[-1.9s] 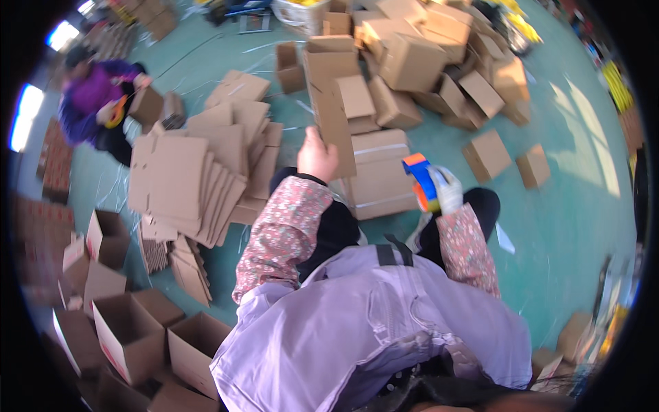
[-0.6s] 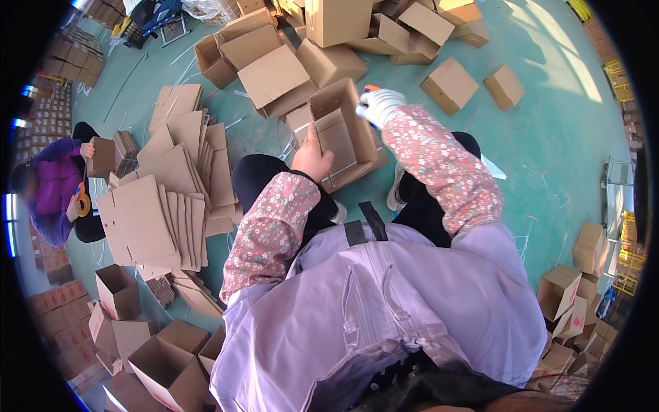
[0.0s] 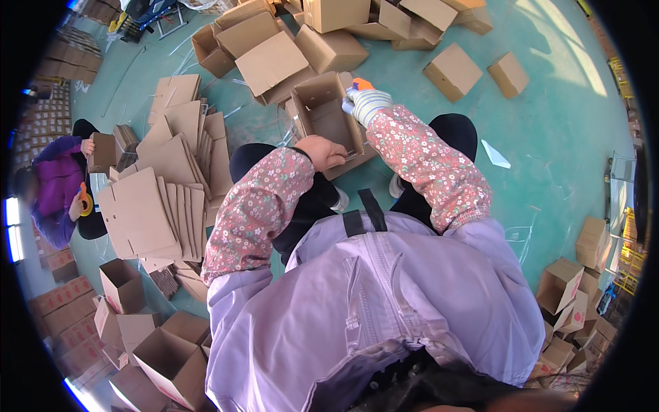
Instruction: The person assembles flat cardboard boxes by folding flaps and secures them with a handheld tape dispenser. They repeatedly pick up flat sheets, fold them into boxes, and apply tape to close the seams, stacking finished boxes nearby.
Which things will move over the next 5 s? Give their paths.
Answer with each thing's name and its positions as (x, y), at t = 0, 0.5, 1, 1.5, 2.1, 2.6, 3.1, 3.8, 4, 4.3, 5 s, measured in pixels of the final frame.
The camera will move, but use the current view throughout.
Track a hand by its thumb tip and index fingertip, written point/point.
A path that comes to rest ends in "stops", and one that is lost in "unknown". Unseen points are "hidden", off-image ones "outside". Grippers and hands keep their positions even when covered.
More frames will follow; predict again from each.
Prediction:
blue and orange tape dispenser: (358, 90) (360, 91) (360, 91) (364, 92) (365, 94) (369, 93) (357, 100) (378, 103) (369, 79) (342, 78) (325, 75)
left hand: (342, 161)/(342, 154) (339, 157)/(337, 152) (330, 96)/(324, 72) (321, 92)/(320, 88) (306, 79)/(291, 76) (330, 81)/(312, 77) (325, 95)/(309, 76) (303, 92)/(297, 87) (306, 90)/(300, 88) (309, 90)/(302, 87) (320, 94)/(308, 88)
right hand: (345, 104)/(350, 97) (344, 107)/(349, 100) (344, 107)/(349, 95) (347, 107)/(354, 103) (343, 100)/(351, 90) (344, 105)/(355, 94) (345, 108)/(353, 102) (389, 89)/(391, 84) (386, 66)/(387, 60) (363, 64)/(365, 54) (346, 59)/(346, 52)

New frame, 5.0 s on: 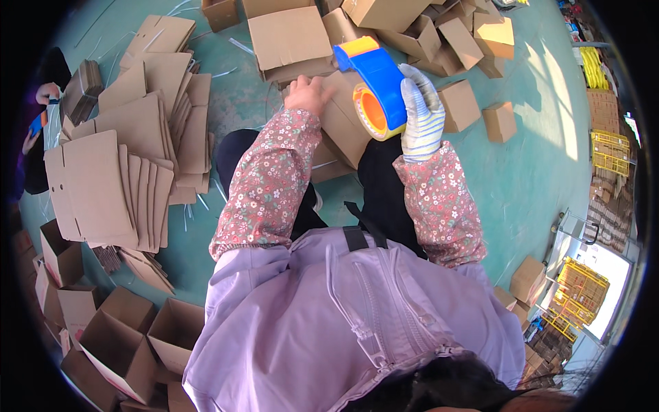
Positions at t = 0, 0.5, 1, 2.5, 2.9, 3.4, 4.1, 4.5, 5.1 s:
blue and orange tape dispenser: (373, 87) (381, 101) (367, 98) (351, 114) (351, 115) (355, 115) (375, 156) (374, 153) (379, 169)
left hand: (333, 92)/(320, 80) (336, 86)/(345, 73) (301, 54)/(331, 72) (312, 79)/(307, 85) (314, 82)/(303, 83) (332, 82)/(330, 82) (322, 82)/(316, 76) (344, 128)/(355, 108) (356, 170)/(367, 131)
right hand: (406, 83)/(403, 73) (408, 95)/(406, 86) (398, 98)/(398, 82) (366, 109)/(361, 98) (366, 109)/(361, 100) (366, 109)/(360, 100) (393, 154)/(387, 147) (389, 153)/(384, 146) (396, 172)/(392, 164)

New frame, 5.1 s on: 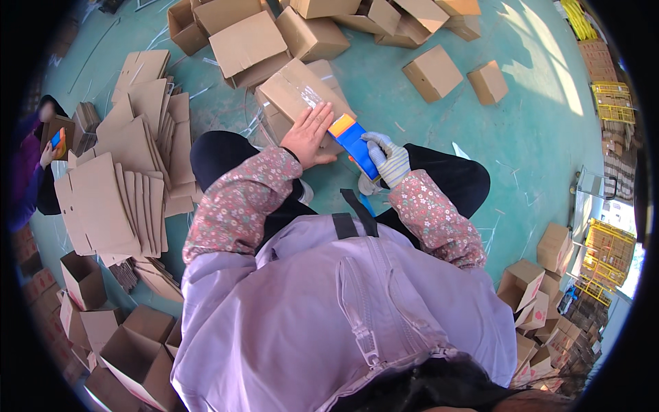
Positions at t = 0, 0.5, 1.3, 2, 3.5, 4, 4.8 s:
blue and orange tape dispenser: (354, 146) (383, 183) (369, 164) (360, 153) (319, 87) (318, 110) (334, 121)
brown cardboard box: (305, 107) (308, 112) (318, 95) (320, 103) hidden hidden hidden
left hand: (331, 152)/(332, 111) (326, 143)/(343, 125) (346, 136)/(355, 119) (307, 86)/(285, 83) (323, 137)/(310, 119) (126, 208)/(121, 223) (121, 215)/(114, 247)
right hand: (371, 147)/(367, 139) (395, 185)/(391, 174) (349, 134)/(353, 134) (358, 132)/(359, 130) (320, 100)/(318, 92) (330, 104)/(325, 101) (343, 114)/(339, 117)

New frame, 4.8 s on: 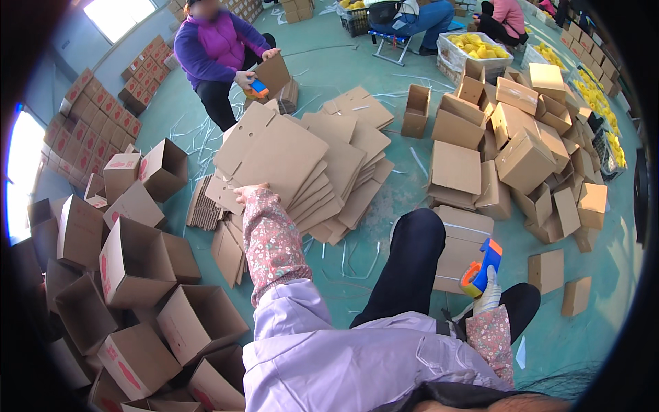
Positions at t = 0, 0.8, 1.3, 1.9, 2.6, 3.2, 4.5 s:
blue and orange tape dispenser: (482, 268) (493, 269) (501, 267) (481, 264) (512, 232) (498, 235) (495, 237)
brown cardboard box: (268, 157) (318, 111) (470, 255) (476, 261) (481, 254) (476, 253) (473, 253)
left hand: (271, 186)/(237, 194) (314, 119)/(304, 109) (469, 259)/(456, 238) (483, 246)/(465, 223) (456, 248)/(456, 225) (458, 274)/(474, 255) (476, 216)/(478, 207)
right hand: (491, 267)/(484, 267) (501, 270)/(495, 269) (493, 269)/(495, 271) (470, 274)/(482, 274) (496, 244)/(508, 244) (486, 242)/(493, 241) (480, 240)/(489, 243)

